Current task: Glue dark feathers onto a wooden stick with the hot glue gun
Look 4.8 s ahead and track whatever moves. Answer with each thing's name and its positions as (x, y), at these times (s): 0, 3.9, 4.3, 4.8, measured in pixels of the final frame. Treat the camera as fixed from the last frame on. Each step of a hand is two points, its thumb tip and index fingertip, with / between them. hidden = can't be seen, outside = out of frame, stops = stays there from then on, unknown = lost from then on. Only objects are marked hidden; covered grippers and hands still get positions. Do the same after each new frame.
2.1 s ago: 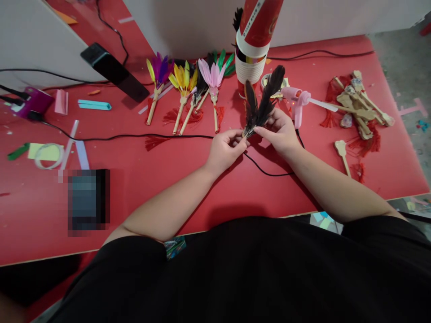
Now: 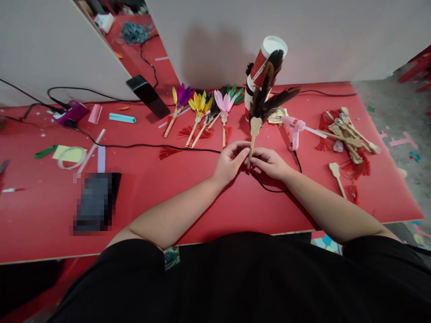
black feather fan with wooden handle: (258, 115) (179, 118) stops
left hand: (253, 148)/(251, 146) (293, 243)/(299, 238) (171, 176)/(163, 183) (157, 183)/(148, 196)

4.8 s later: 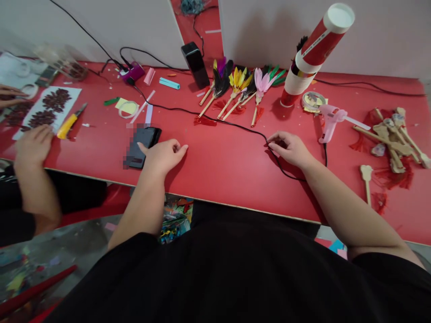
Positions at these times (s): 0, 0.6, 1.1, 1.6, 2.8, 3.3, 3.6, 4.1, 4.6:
wooden stick with red tassel: (368, 185) (368, 185) (368, 185) (372, 190) (270, 144) (276, 139) (268, 135) (260, 138) (265, 134)
pink hot glue gun: (332, 116) (332, 116) (332, 116) (332, 116) (326, 118) (315, 114) (330, 108) (330, 115) (311, 129)
left hand: (187, 145)/(178, 154) (189, 141)/(183, 147) (271, 136)/(265, 137) (266, 131)/(262, 133) (281, 125)/(280, 133) (278, 126)/(276, 134) (269, 118)/(260, 126) (270, 128)/(270, 131) (273, 128)/(272, 126)
right hand: (265, 145)/(267, 144) (266, 145)/(266, 144) (270, 150)/(269, 151) (358, 183)/(375, 190) (315, 124)/(329, 127) (312, 127)/(321, 129) (330, 116)/(330, 123) (319, 125)/(312, 133) (292, 139)/(296, 148)

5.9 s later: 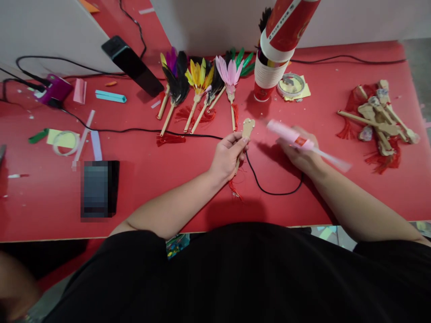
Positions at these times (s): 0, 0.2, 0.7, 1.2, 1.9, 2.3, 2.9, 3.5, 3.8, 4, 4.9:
wooden stick with red tassel: (243, 142) (241, 144) (245, 147) (256, 153) (261, 156) (253, 152) (255, 159) (256, 157) (254, 161) (255, 162) (252, 165)
pink hot glue gun: (294, 137) (307, 127) (299, 110) stops
left hand: (251, 137)/(245, 140) (250, 137)/(243, 140) (254, 141)/(248, 145) (265, 153)/(257, 154) (274, 159)/(263, 159) (266, 150)/(254, 150) (263, 160)/(259, 160) (266, 157)/(257, 158) (263, 158)/(257, 160) (264, 160)/(256, 162) (266, 165)/(257, 165)
right hand: (276, 136)/(286, 143) (287, 127)/(296, 135) (302, 124)/(306, 110) (265, 148)/(261, 156) (268, 149)/(271, 155) (271, 144)/(264, 137) (268, 150)/(269, 151) (272, 144)/(263, 141) (266, 150)/(265, 149) (268, 152)/(266, 152) (271, 152)/(263, 150)

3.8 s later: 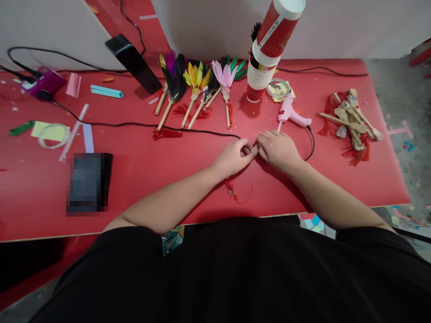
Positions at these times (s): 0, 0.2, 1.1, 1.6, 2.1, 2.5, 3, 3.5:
wooden stick with red tassel: (248, 155) (249, 156) (246, 159) (247, 155) (239, 150) (235, 156) (233, 156) (229, 154)
left hand: (257, 152)/(251, 154) (258, 153)/(250, 155) (259, 158)/(251, 158) (263, 158)/(253, 153) (250, 153)/(244, 151) (241, 158)/(242, 152) (236, 159)/(235, 151) (237, 157)/(231, 152)
right hand: (259, 145)/(258, 145) (261, 147)/(259, 148) (264, 147)/(256, 146) (259, 136)/(257, 136) (257, 142)/(255, 143) (260, 141)/(255, 139) (260, 144)/(261, 143) (266, 143)/(258, 140)

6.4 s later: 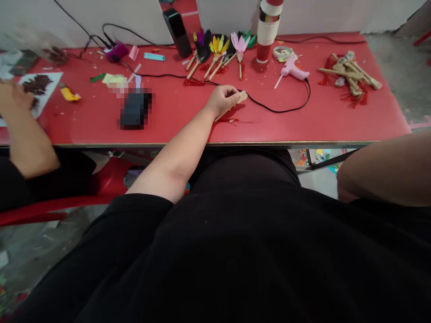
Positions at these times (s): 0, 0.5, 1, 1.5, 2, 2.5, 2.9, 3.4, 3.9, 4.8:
wooden stick with red tassel: (234, 102) (237, 97) (240, 92) (244, 95) (243, 100) (240, 88) stops
pink hot glue gun: (291, 67) (291, 67) (291, 67) (291, 67) (291, 68) (285, 72) (266, 88) (268, 87) (267, 88) (266, 90)
left hand: (243, 91)/(242, 95) (244, 93)/(242, 97) (246, 80)/(244, 90) (253, 90)/(250, 93) (252, 97)/(250, 95) (243, 84)/(244, 96) (242, 78)/(242, 96) (243, 75)/(239, 95) (242, 75)/(240, 96) (243, 78)/(239, 97)

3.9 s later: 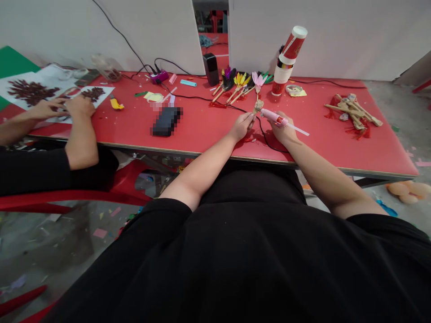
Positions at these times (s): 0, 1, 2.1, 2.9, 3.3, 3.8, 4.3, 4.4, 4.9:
left hand: (256, 107)/(252, 122) (257, 109)/(252, 123) (261, 110)/(253, 123) stops

